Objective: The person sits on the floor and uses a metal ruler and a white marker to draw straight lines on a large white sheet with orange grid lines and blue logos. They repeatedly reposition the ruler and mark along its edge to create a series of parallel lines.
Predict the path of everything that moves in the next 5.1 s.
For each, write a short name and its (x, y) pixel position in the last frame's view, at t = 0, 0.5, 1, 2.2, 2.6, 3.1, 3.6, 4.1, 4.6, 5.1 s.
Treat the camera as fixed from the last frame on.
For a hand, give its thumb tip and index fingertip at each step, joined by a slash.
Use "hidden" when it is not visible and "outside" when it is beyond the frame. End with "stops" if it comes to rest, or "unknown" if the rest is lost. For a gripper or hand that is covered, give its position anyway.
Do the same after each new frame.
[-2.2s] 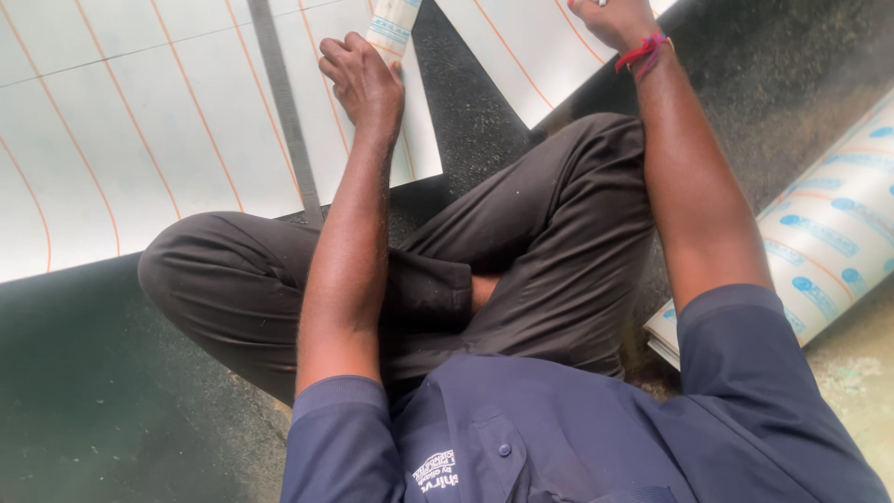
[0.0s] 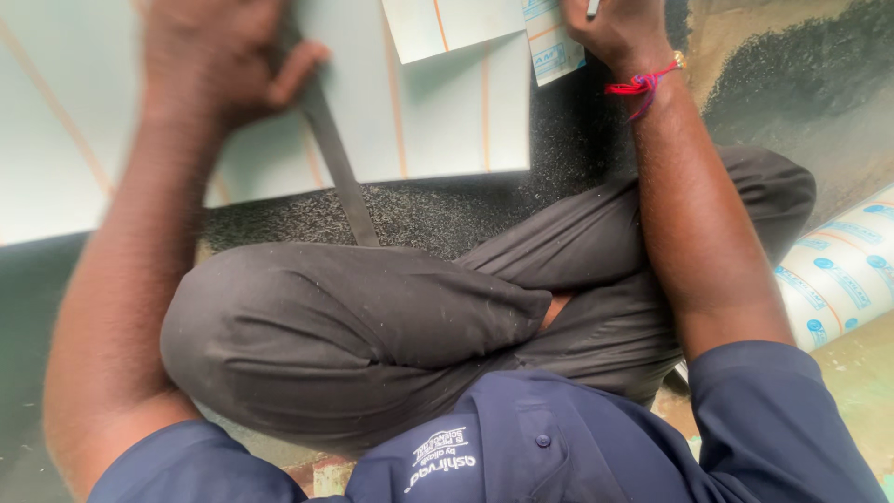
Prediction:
small XILAM printed template strip: (550, 39) (444, 95) (415, 126) (434, 148) stops
white marker pen: hidden (499, 40) (513, 42) (480, 39) (480, 40) (464, 76) (478, 87) (479, 88) (479, 93) (503, 80)
white sheet with orange lines: hidden outside outside outside outside (434, 5) stops
left hand: (310, 57)/(263, 10) (402, 18)/outside (419, 106)/(401, 65) (419, 130)/(391, 92) (420, 129)/(391, 101) (424, 126)/(393, 103) (416, 121)/(384, 122) (426, 124)/(395, 104) (414, 119)/(383, 123) (417, 121)/(384, 122)

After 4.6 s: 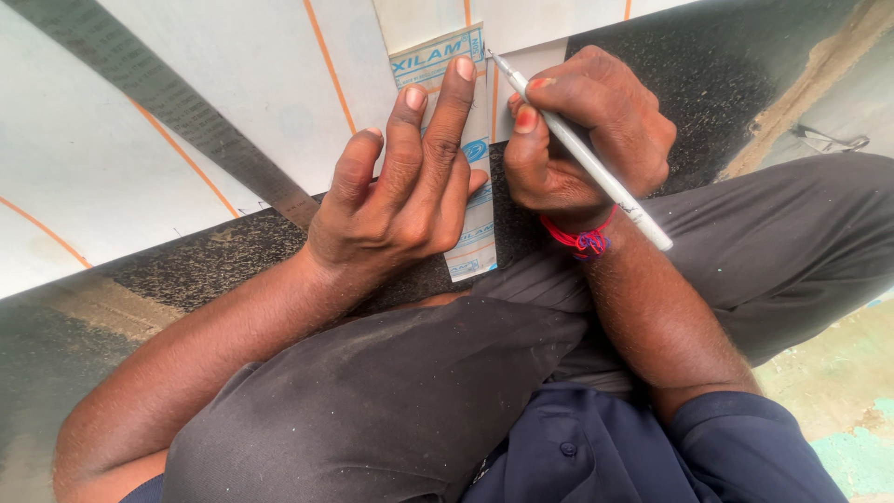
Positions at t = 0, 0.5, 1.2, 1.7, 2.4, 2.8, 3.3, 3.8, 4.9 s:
small XILAM printed template strip: (460, 154) (461, 154) (444, 154) (440, 157) (443, 156) (443, 157) (446, 155) (455, 151) (455, 151)
white marker pen: (578, 149) (633, 149) (572, 116) (568, 114) (570, 149) (602, 144) (585, 137) (585, 138) (582, 148)
white sheet with orange lines: (531, 20) (531, 20) (480, 26) (474, 22) (472, 21) (472, 21) (426, 26) (419, 27) (394, 35)
left hand: (462, 165)/(407, 150) (467, 167)/(408, 148) (457, 158)/(414, 115) (456, 165)/(407, 129) (461, 158)/(417, 118) (461, 161)/(410, 128) (458, 168)/(410, 134) (457, 183)/(409, 130) (466, 159)/(419, 127)
right hand: (532, 94)/(540, 82) (594, 87)/(604, 60) (529, 92)/(535, 19) (528, 104)/(530, 30) (513, 103)/(516, 86) (557, 92)/(554, 67) (522, 108)/(531, 75) (527, 110)/(535, 79) (529, 97)/(529, 86)

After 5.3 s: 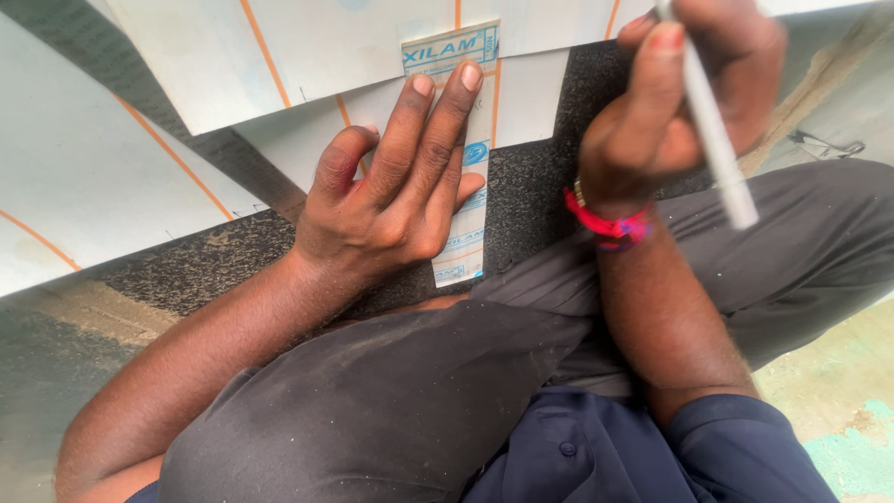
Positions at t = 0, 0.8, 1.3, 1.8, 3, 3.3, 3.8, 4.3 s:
small XILAM printed template strip: (457, 154) (432, 156) (423, 161) (425, 160) (470, 145) stops
white marker pen: (705, 112) (604, 136) (605, 136) (572, 155) (668, 102) (667, 102) (648, 107) (646, 108)
white sheet with orange lines: (398, 31) (366, 35) (361, 33) (387, 25) (415, 17) stops
left hand: (466, 167)/(416, 129) (443, 165)/(424, 109) (437, 163)/(417, 113) (436, 158)/(421, 114) (487, 154)/(461, 88) stops
right hand: (657, 49)/(677, 9) (555, 92)/(566, 62) (552, 97)/(565, 68) (513, 104)/(519, 90) (623, 50)/(640, 8) (624, 51)/(637, 10) (606, 50)/(625, 13) (603, 55)/(618, 17)

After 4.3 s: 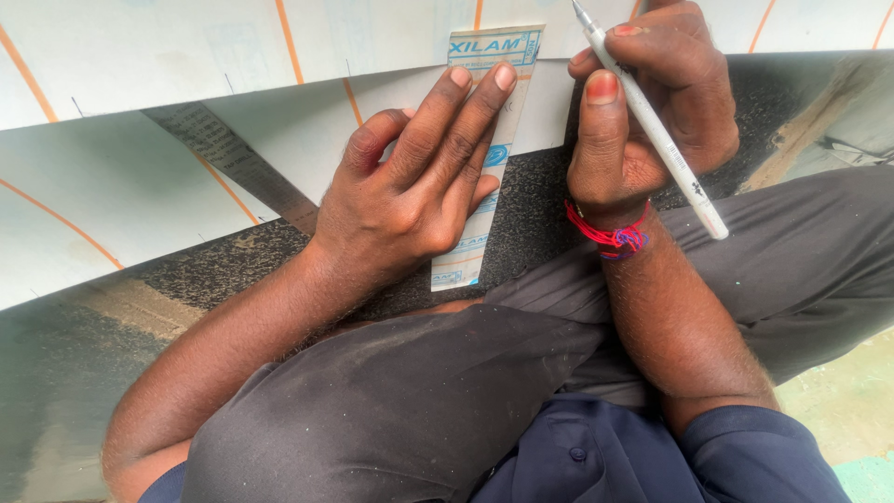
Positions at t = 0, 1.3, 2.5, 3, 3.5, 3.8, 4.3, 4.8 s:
small XILAM printed template strip: (476, 156) (482, 162) (464, 176) stops
white marker pen: (648, 120) hidden (656, 103) (647, 118) (588, 176) (594, 177) (601, 166) (667, 142)
white sheet with orange lines: (426, 31) hidden (376, 64) (386, 62) stops
left hand: (493, 166)/(475, 104) (504, 173)/(481, 105) (479, 192)/(451, 124) (485, 192)/(453, 123) (485, 187)/(448, 125) stops

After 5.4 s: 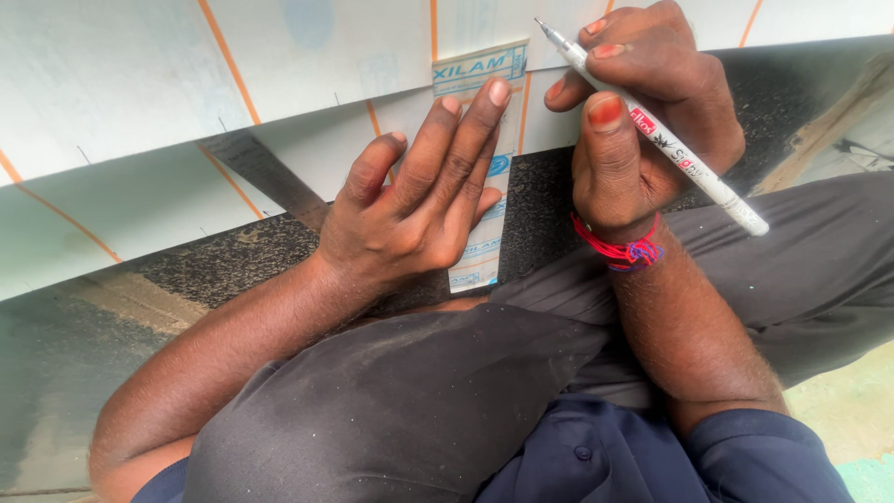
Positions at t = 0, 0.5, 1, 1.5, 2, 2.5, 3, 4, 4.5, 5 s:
white marker pen: (651, 127) (649, 128) (642, 139) (638, 155) (637, 164) (691, 161) (612, 101) (655, 113) (636, 146) (625, 160)
left hand: (490, 188)/(477, 111) (493, 178)/(481, 107) (491, 180)/(481, 106) (489, 176)/(478, 110) (491, 168)/(481, 107) (492, 167)/(481, 108) (495, 171)/(482, 105) (490, 165)/(478, 101) (487, 164)/(479, 102) (491, 161)/(488, 96)
right hand: (606, 105)/(610, 55) (605, 111)/(613, 56) (590, 107)/(604, 66) (586, 110)/(592, 87) (576, 114)/(581, 103) (638, 90)/(664, 69) (543, 26)/outside (608, 74)/outside (613, 132)/(638, 47) (571, 102)/(578, 91)

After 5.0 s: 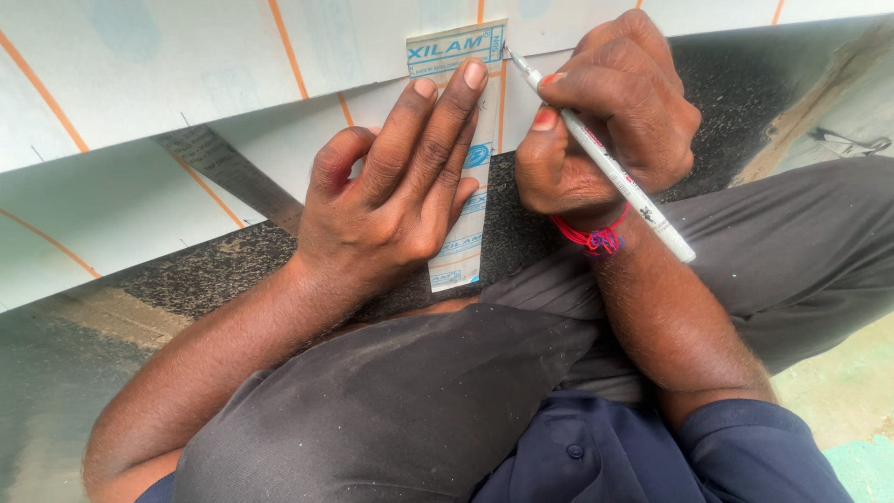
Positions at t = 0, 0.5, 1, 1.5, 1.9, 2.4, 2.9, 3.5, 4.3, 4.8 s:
small XILAM printed template strip: (457, 156) (457, 155) (455, 157) (447, 153) (434, 159) (432, 162) (431, 161) (433, 161) (453, 158) (449, 160)
white marker pen: (599, 154) (628, 162) (596, 97) (592, 119) (595, 118) (594, 117) (595, 149) (608, 159) (609, 113) (610, 113)
white sheet with orange lines: (388, 39) (388, 39) (391, 30) (375, 38) (366, 39) (363, 38) (368, 35) (368, 35) (384, 37) (386, 35)
left hand: (470, 161)/(464, 96) (469, 158)/(459, 100) (463, 168)/(457, 102) (450, 160)/(446, 98) (424, 164)/(427, 112) (424, 164)/(425, 115) (429, 161)/(436, 105) (427, 161)/(434, 108) (460, 162)/(458, 100) (455, 161)/(451, 106)
right hand: (544, 99)/(549, 88) (585, 97)/(593, 72) (530, 9)/outside (532, 36)/outside (534, 40)/outside (537, 50)/outside (526, 97)/(531, 83) (539, 99)/(540, 78) (556, 88)/(564, 11) (559, 90)/(567, 15)

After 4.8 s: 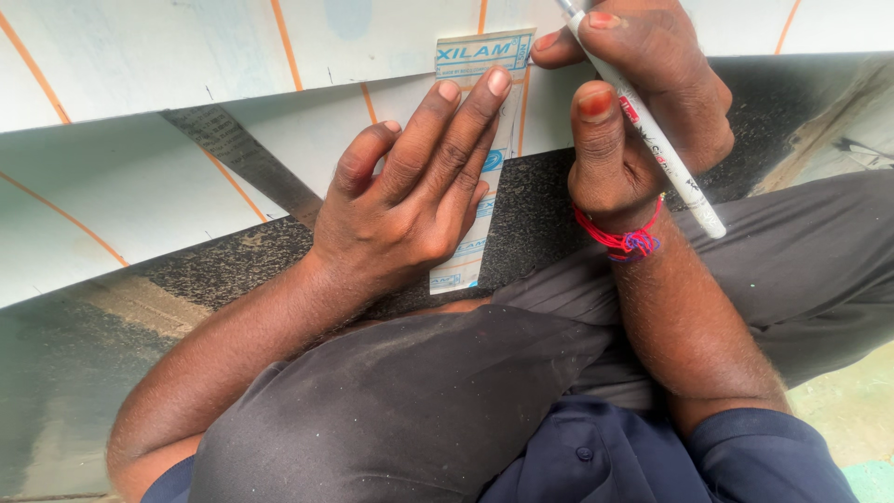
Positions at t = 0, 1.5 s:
white marker pen: (638, 117) (635, 165)
right hand: (588, 94)/(599, 20) (582, 108)/(577, 93)

